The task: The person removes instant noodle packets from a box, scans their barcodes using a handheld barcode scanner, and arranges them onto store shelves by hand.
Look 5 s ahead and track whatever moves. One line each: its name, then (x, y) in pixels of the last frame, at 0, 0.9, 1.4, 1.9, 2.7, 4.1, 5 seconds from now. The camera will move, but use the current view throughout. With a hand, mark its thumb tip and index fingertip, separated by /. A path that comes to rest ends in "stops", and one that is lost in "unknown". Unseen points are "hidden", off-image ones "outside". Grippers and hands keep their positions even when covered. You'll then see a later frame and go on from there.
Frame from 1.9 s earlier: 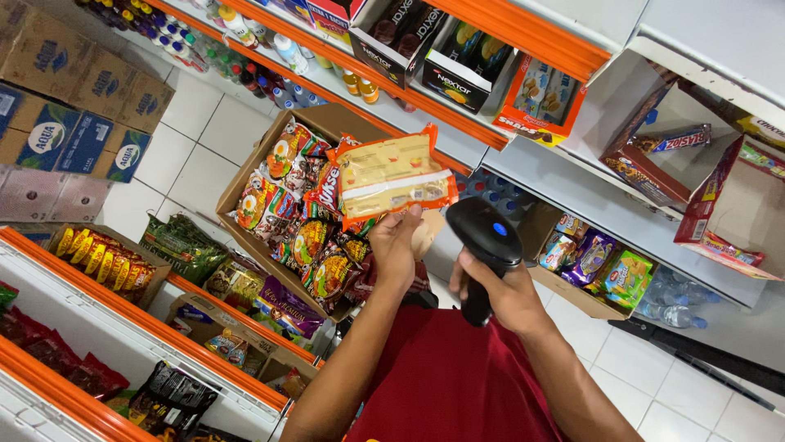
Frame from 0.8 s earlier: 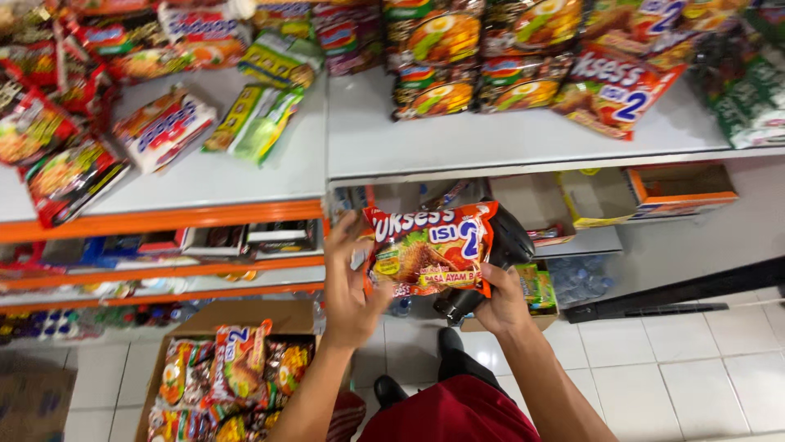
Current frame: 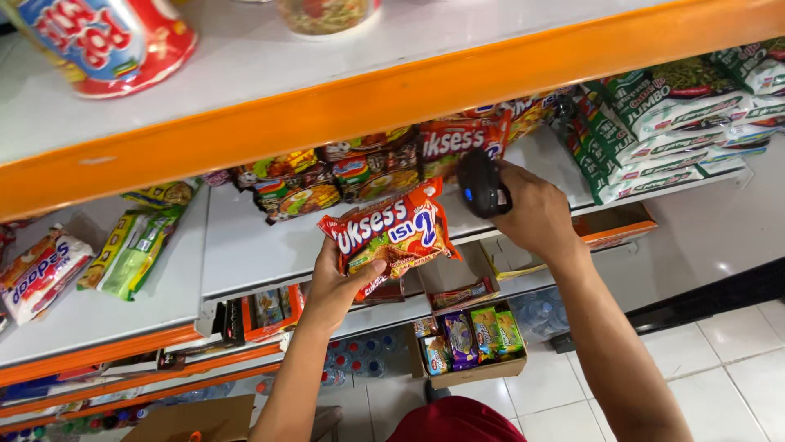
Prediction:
black handheld barcode scanner: (482, 184) (531, 182) (512, 189) (530, 202) (265, 411) (258, 382) (274, 388)
red Sukses's noodle packet: (390, 237) (470, 182) (463, 177) stops
red Sukses's noodle packet: outside outside outside outside outside outside (208, 435)
left hand: (381, 262)/(361, 228) (452, 209)/(425, 179) (445, 202)/(428, 182) (410, 231)/(392, 206) outside outside/(195, 438) outside/(213, 427)
right hand: (491, 201)/(496, 170) (512, 200)/(527, 182) (497, 204)/(516, 189) (506, 212)/(532, 196) (267, 435)/(263, 411) (256, 423)/(258, 394) (261, 414)/(265, 391)

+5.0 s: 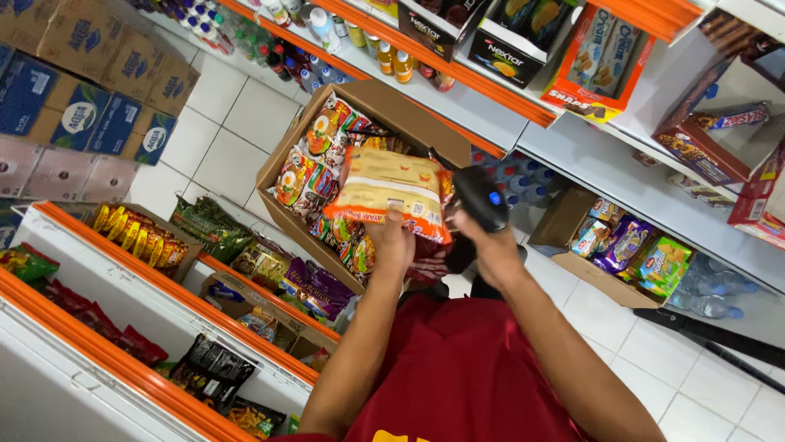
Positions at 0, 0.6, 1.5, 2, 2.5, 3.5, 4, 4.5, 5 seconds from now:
black handheld barcode scanner: (480, 203) (466, 201) (526, 195) (472, 222) (544, 203) outside outside outside outside
red Sukses's noodle packet: (390, 193) (384, 192) (420, 172) (389, 156) (449, 188) outside outside outside outside
left hand: (393, 214)/(382, 184) (380, 214)/(376, 187) (410, 190)/(423, 175) (385, 174)/(398, 160) (461, 213)/(450, 184) outside outside outside outside
right hand: (456, 217)/(463, 196) (440, 220)/(448, 202) (491, 206)/(499, 193) (449, 246)/(458, 246) (506, 215)/(521, 181) outside outside outside outside

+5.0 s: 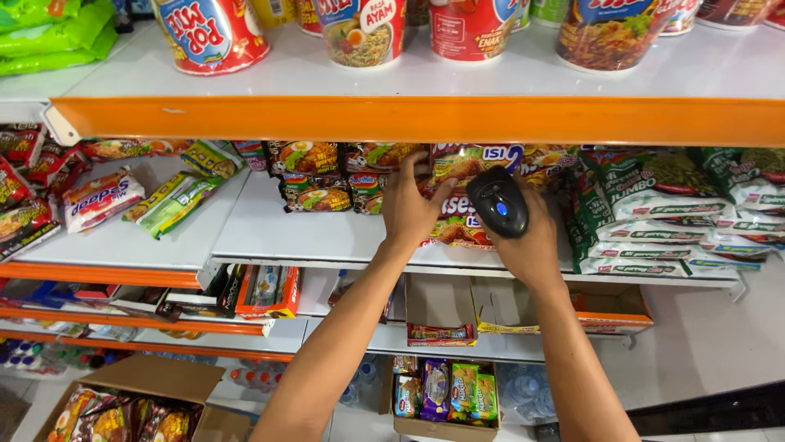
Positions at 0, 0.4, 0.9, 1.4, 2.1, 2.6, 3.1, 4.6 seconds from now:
black handheld barcode scanner: (498, 203) (485, 233) (323, 326) (232, 353) (228, 343) (254, 316) (295, 305) (328, 300)
dark Indomie noodle packet: (151, 438) (151, 438) (151, 438) (151, 438) (152, 419) (189, 350) (224, 338) (255, 321)
left hand: (453, 183)/(422, 155) (412, 210)/(396, 187) (265, 361)/(268, 362) (188, 437)/(158, 434) (188, 414)/(162, 409) (206, 371)/(207, 360) (224, 352)/(234, 345) (255, 336)/(270, 322)
right hand: (482, 218)/(510, 181) (472, 236)/(496, 216) (308, 345)/(316, 324) (227, 374)/(224, 350) (222, 364)/(226, 339) (240, 337)/(245, 317) (278, 328)/(283, 305) (310, 324)/(316, 304)

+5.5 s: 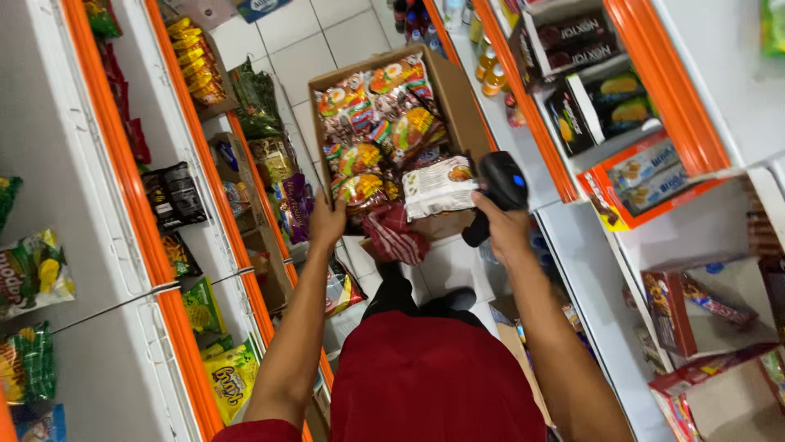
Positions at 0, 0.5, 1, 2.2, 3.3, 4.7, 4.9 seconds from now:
black handheld barcode scanner: (502, 183) (486, 174) (485, 149) (509, 164) (510, 233) (783, 401) outside
dark Indomie noodle packet: (439, 188) (440, 187) (442, 164) (431, 139) (501, 148) (697, 291) outside
open cardboard box of noodles: (395, 145) (401, 146) (394, 123) (387, 130) stops
left hand: (341, 197)/(318, 186) (356, 204)/(346, 188) (358, 189)/(362, 183) (409, 156)/(418, 155) (476, 172)/(476, 165) (672, 280)/(717, 229) outside
right hand: (475, 200)/(488, 179) (473, 190)/(487, 178) (475, 160)/(490, 155) (480, 166)/(493, 157) (485, 250)/(488, 254) (731, 362)/(749, 363) (783, 382)/outside

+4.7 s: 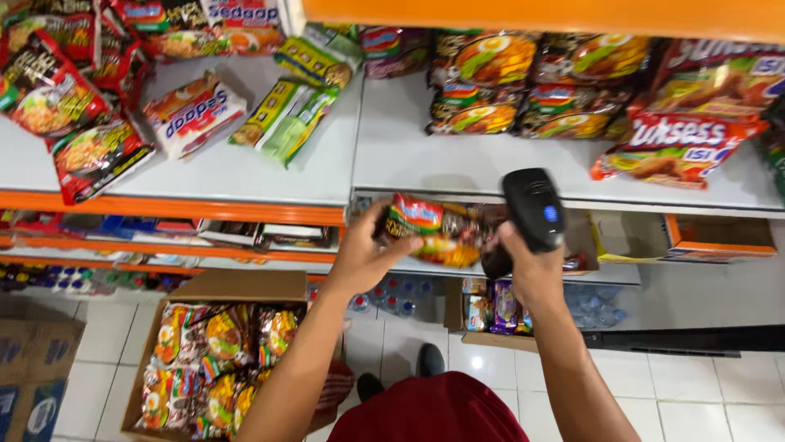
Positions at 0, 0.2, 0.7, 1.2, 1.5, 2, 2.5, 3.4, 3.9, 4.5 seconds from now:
black handheld barcode scanner: (532, 211) (553, 194) (545, 148) (565, 140) (561, 140) (490, 249) (323, 341) (321, 332) (325, 306) (358, 291)
dark Indomie noodle packet: (435, 232) (460, 177) (470, 127) (479, 148) (485, 147) (487, 163) stops
dark Indomie noodle packet: (264, 406) (264, 406) (264, 406) (264, 406) (264, 406) (264, 406) (279, 399) (248, 390) (282, 338) (301, 325)
left hand: (420, 245)/(400, 200) (441, 186)/(424, 158) (464, 136)/(440, 119) (456, 130)/(431, 106) (461, 127)/(455, 121) (410, 271)/(409, 261) (269, 405)/(256, 401) (234, 404)/(206, 379) (242, 378)/(228, 350) (285, 360)/(269, 334)
right hand: (499, 227)/(506, 213) (517, 208)/(527, 191) (520, 169)/(524, 138) (541, 160)/(540, 136) (540, 161)/(539, 139) (462, 273)/(466, 263) (322, 363)/(324, 349) (318, 359)/(321, 339) (311, 338)/(313, 313) (347, 321)/(347, 303)

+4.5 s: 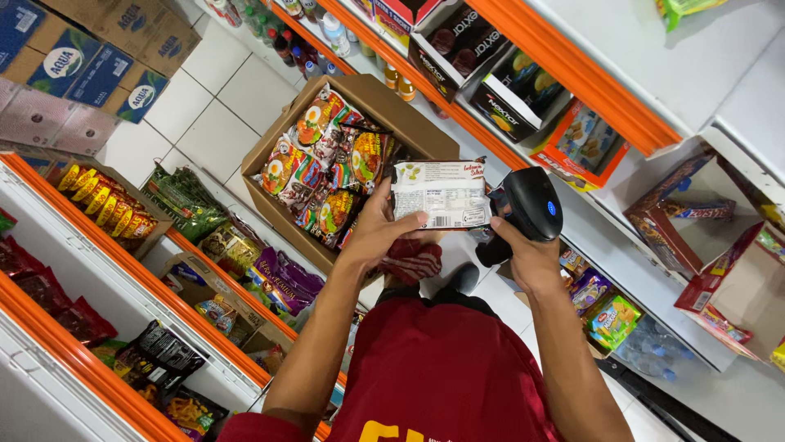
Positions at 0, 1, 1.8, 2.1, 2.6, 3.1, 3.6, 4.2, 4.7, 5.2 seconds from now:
black handheld barcode scanner: (529, 206) (535, 216) (523, 239) (551, 247) (766, 305) outside outside outside (518, 243) (414, 214)
dark Indomie noodle packet: (440, 194) (433, 181) (451, 190) (512, 219) (721, 272) outside outside outside hidden hidden
left hand: (424, 217)/(416, 182) (425, 212)/(405, 174) (446, 212)/(427, 180) (508, 269)/(506, 224) (673, 316)/(733, 255) outside outside outside (398, 226)/(396, 215) (359, 181)/(329, 165)
right hand: (494, 225)/(506, 208) (509, 226)/(513, 214) (490, 253)/(499, 233) (506, 264)/(528, 230) (693, 301)/(731, 273) outside outside outside (488, 246)/(510, 232) (400, 228)/(411, 208)

